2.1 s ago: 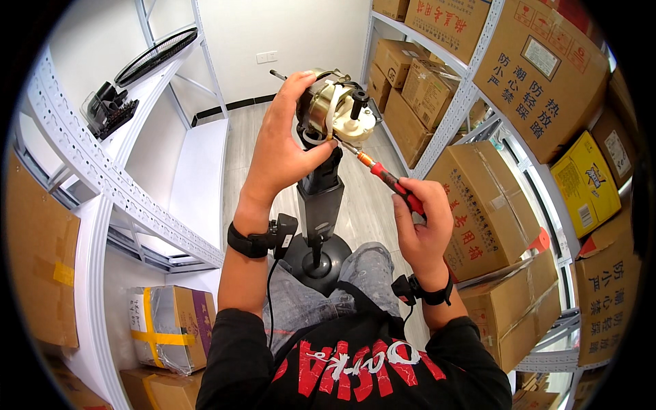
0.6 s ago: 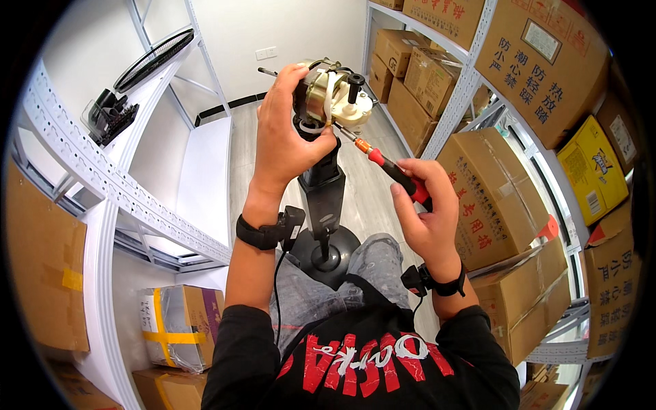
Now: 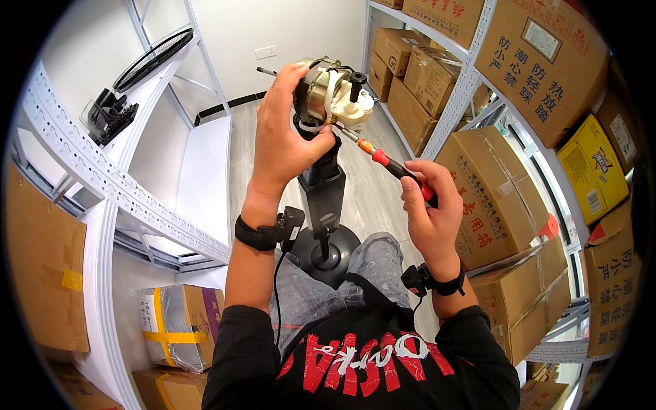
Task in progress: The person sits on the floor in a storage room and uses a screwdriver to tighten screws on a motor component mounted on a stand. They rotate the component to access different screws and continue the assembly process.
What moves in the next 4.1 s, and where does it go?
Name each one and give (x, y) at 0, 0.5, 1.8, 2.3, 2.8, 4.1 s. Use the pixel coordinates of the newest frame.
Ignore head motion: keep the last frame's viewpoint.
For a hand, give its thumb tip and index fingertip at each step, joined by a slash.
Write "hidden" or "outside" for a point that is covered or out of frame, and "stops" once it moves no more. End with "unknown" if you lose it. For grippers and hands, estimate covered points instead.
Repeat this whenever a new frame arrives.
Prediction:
left hand: (323, 126)/(308, 69) (325, 126)/(310, 95) (328, 136)/(320, 132) stops
right hand: (400, 185)/(408, 169) (400, 186)/(409, 171) (399, 196)/(405, 180) (403, 194)/(411, 176) (401, 196)/(408, 181) (402, 195)/(408, 182)

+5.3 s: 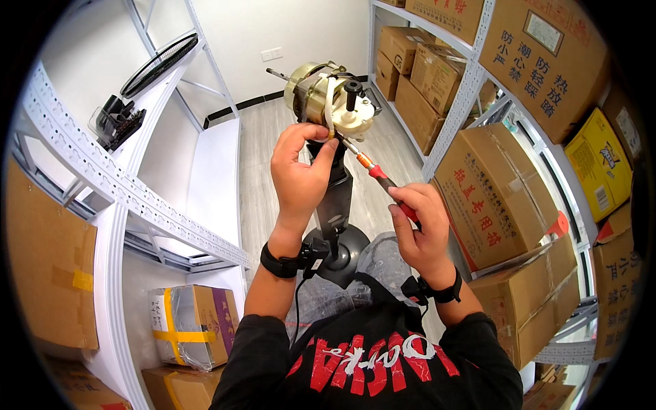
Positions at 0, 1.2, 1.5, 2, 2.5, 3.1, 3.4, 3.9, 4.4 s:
red and black screwdriver: (377, 173) (383, 175) (384, 174) (386, 173) (385, 173) (397, 180) (438, 205) (489, 250) (491, 282)
left hand: (331, 141)/(324, 135) (327, 145)/(320, 135) (330, 145)/(321, 130) (331, 144)/(325, 133) (329, 143)/(314, 123) (318, 145)/(302, 128) (278, 191)/(275, 184) (276, 218)/(273, 219) (297, 225)/(289, 204)
right hand: (394, 206)/(395, 186) (399, 202)/(405, 185) (402, 202)/(407, 186) (404, 200)/(407, 184) (403, 200)/(406, 184) (416, 205)/(423, 189) (454, 222)/(467, 208) (496, 256)/(508, 247) (496, 278)/(504, 276)

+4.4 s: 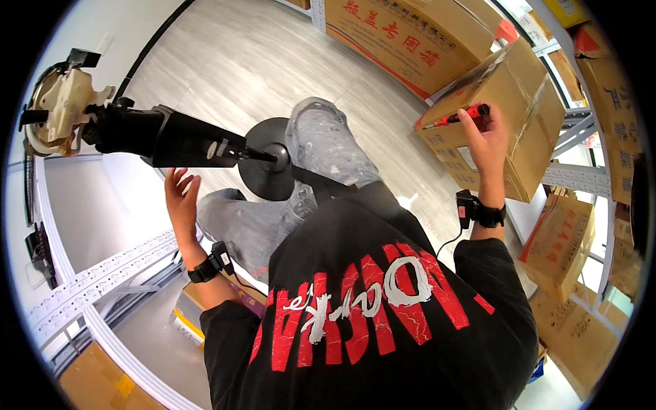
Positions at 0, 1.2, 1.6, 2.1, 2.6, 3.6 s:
red and black screwdriver: (454, 118) (446, 94) (463, 148) (482, 248) (480, 262) (463, 148)
left hand: (196, 179)/(177, 165) (213, 200)/(207, 195) (245, 216)/(241, 210) (326, 173)/(323, 170) (331, 170)/(330, 169) (345, 140)/(348, 139)
right hand: (460, 112)/(469, 105) (435, 94)/(440, 96) (455, 147)/(458, 147) (478, 243)/(478, 244) (483, 251)/(484, 255) (453, 161)/(453, 148)

